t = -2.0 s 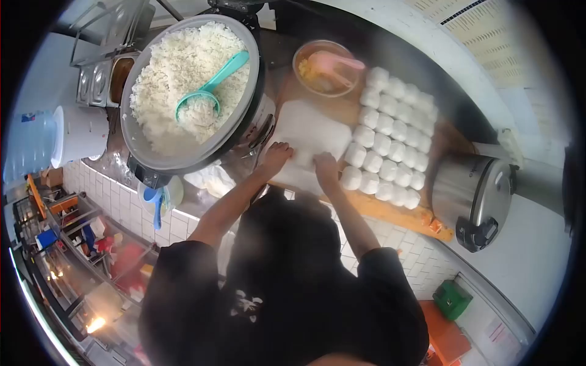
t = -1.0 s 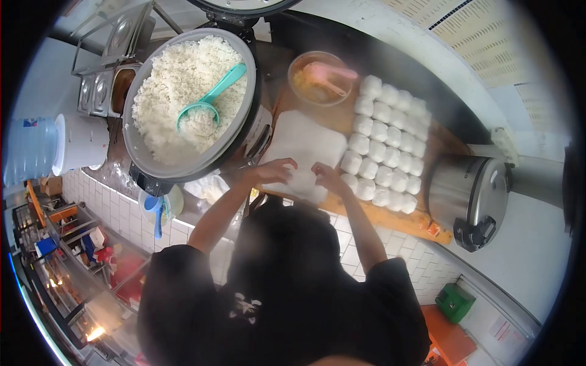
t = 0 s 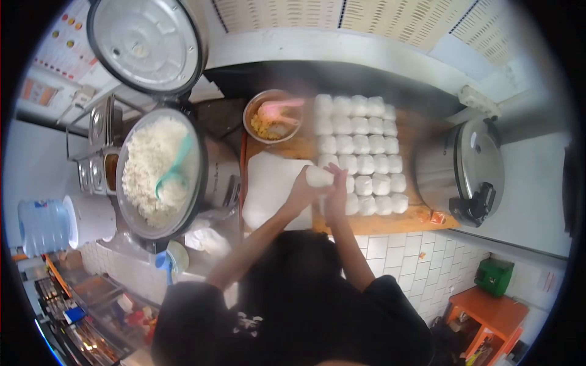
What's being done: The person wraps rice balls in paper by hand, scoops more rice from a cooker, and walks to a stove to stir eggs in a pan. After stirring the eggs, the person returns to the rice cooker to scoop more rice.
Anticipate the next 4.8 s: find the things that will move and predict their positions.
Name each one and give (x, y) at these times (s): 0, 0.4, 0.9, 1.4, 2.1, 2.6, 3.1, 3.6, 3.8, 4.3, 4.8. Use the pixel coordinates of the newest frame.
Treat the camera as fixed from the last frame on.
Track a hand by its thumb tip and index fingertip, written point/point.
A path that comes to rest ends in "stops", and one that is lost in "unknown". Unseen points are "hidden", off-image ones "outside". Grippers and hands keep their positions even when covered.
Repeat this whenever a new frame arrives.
teal plastic rice scoop: (175, 174) (175, 174) (175, 174) (175, 174) (238, 181) (284, 198) (279, 198) (208, 122) (136, 140) (141, 212) (147, 195)
rice ball in white paper: (319, 177) (397, 128) (390, 107) stops
left hand: (330, 186)/(322, 171) (316, 151)/(320, 150) (282, 196)/(284, 200) (277, 204)/(277, 201) (275, 213)/(261, 192) (275, 221)/(256, 192) (275, 220)/(255, 190) (140, 263)/(143, 251) (133, 240)/(134, 236) stops
right hand: (341, 172)/(332, 165) (392, 124)/(400, 128) (394, 96)/(401, 102) (184, 156)/(183, 151) (241, 198)/(236, 189) (290, 205)/(289, 189) (292, 208)/(281, 192) (218, 134)/(219, 115) (142, 137)/(149, 128) (140, 205)/(141, 204) (150, 193)/(154, 184)

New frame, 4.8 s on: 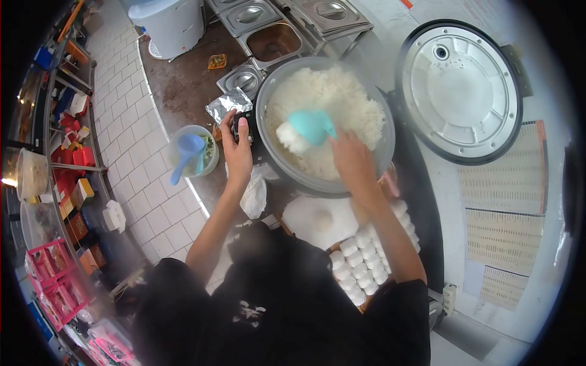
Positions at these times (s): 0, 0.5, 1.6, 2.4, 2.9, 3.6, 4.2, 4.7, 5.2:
teal plastic rice scoop: (316, 127) (295, 146) (301, 147) (336, 155) stops
rice ball in white paper: (322, 219) (322, 219) (322, 219) (322, 219) (328, 220) (333, 225) (329, 222) (317, 226) (321, 226)
left hand: (241, 120)/(238, 111) (244, 122)/(240, 113) (244, 121)/(235, 112) (307, 242)/(313, 227) (347, 245)/(346, 239) (350, 220)/(352, 218) (335, 207)/(332, 199) (306, 222)/(303, 211) (332, 204)/(334, 204)
right hand: (334, 140)/(340, 137) (312, 158)/(319, 159) (318, 150)/(320, 149) (366, 216)/(367, 215) (347, 226)/(347, 225) (349, 229)/(359, 227) (349, 225)/(349, 225) (319, 248)/(323, 251) (346, 226)/(346, 219)

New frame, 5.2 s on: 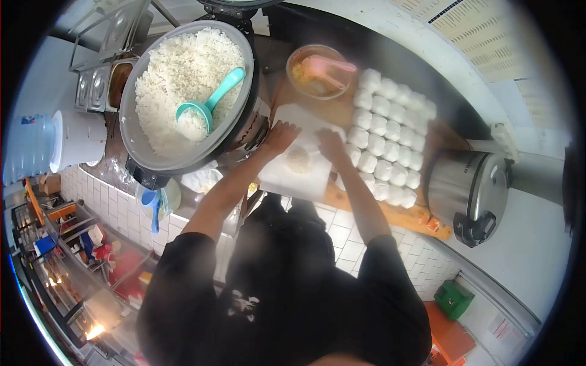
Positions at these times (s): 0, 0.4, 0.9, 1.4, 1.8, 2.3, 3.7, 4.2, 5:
rice ball in white paper: (299, 160) (294, 169) (292, 175) (302, 159) (301, 160) (300, 164) (310, 148) (345, 158) (381, 104)
left hand: (291, 132)/(293, 131) (282, 169)/(286, 166) (285, 195)/(289, 190) (297, 155)/(294, 152) (286, 158)/(285, 154) (286, 165)/(288, 160) (322, 161)/(309, 141) (351, 181)/(358, 141) (375, 101)/(376, 102)
right hand: (324, 140)/(319, 134) (309, 175)/(298, 164) (305, 182)/(300, 164) (308, 160)/(314, 159) (315, 161)/(319, 156) (313, 167)/(313, 163) (322, 157)/(326, 147) (349, 146)/(336, 129) (379, 106)/(388, 106)

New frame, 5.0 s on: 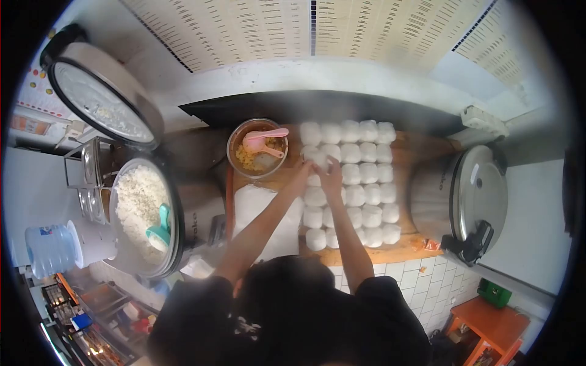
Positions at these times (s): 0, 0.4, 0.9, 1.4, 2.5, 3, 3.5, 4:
teal plastic rice scoop: (161, 230) (161, 230) (161, 230) (179, 241) (262, 232) (190, 193) (110, 204) (138, 255)
left hand: (311, 160)/(316, 157) (310, 154)/(305, 152) (294, 236)/(297, 231) (260, 246)/(247, 225) (261, 255)/(241, 227) (150, 310)/(155, 308) (125, 276)/(125, 271) (125, 276)/(126, 271)
right hand: (314, 165)/(329, 156) (316, 153)/(324, 151) (145, 224)/(149, 214) (188, 248)/(195, 244) (278, 243)/(263, 228) (205, 213)/(205, 190) (114, 197)/(115, 194) (140, 251)/(136, 244)

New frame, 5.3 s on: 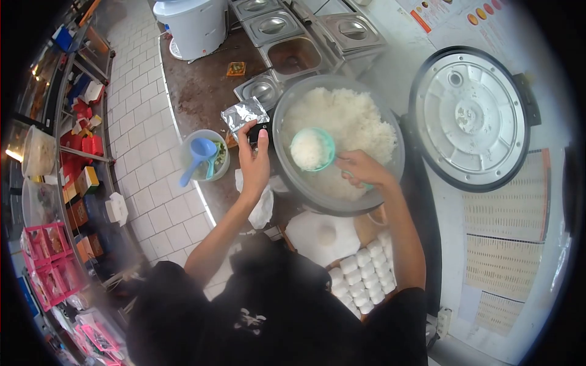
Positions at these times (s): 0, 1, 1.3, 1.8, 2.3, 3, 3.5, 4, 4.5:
teal plastic rice scoop: (324, 156) (338, 170) stops
rice ball in white paper: (326, 235) (326, 235) (330, 237) (334, 240) (331, 243) (330, 234) (320, 239) (324, 240) (317, 247)
left hand: (263, 132)/(257, 123) (275, 156)/(262, 141) (359, 271)/(366, 262) (340, 232)/(349, 226) (346, 230)/(349, 228) (330, 221)/(329, 216) (304, 235)/(301, 221) (331, 219)/(336, 218) (305, 243)/(312, 241)
right hand: (337, 162)/(333, 167) (374, 223)/(376, 224) (348, 240)/(350, 238) (346, 241)/(346, 241) (343, 240)/(345, 239) (347, 243)/(350, 242) (321, 262)/(322, 262) (344, 243)/(348, 237) (325, 259)/(327, 245)

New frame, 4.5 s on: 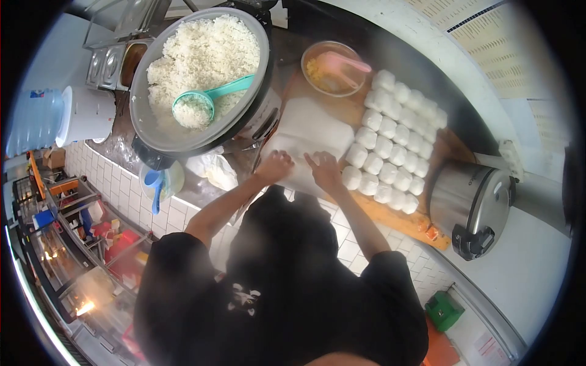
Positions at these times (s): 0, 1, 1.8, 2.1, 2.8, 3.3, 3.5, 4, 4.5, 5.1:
teal plastic rice scoop: (209, 100) (209, 100) (209, 100) (209, 100) (209, 100) (209, 100) (209, 100) (209, 100) (209, 100) (289, 125)
rice ball in white paper: (300, 165) (308, 152) (306, 153) (305, 152) (352, 137) (398, 146) (413, 133) (405, 106) hidden hidden
left hand: (286, 169)/(292, 163) (292, 148)/(291, 143) (288, 157)/(289, 150) (293, 142)/(295, 137) (354, 148)/(347, 128) (393, 167)/(394, 142) (400, 113)/(403, 125) (310, 141)/(313, 147) (271, 163)/(272, 158) (296, 166)/(292, 142)
right hand: (318, 169)/(307, 155) (319, 155)/(325, 152) (321, 160)/(320, 150) (317, 149)/(316, 143) (353, 147)/(359, 144) (398, 145)/(391, 135) (398, 134)/(409, 128) (397, 103)/(405, 108) (219, 82)/(226, 73) (302, 148)/(296, 129)

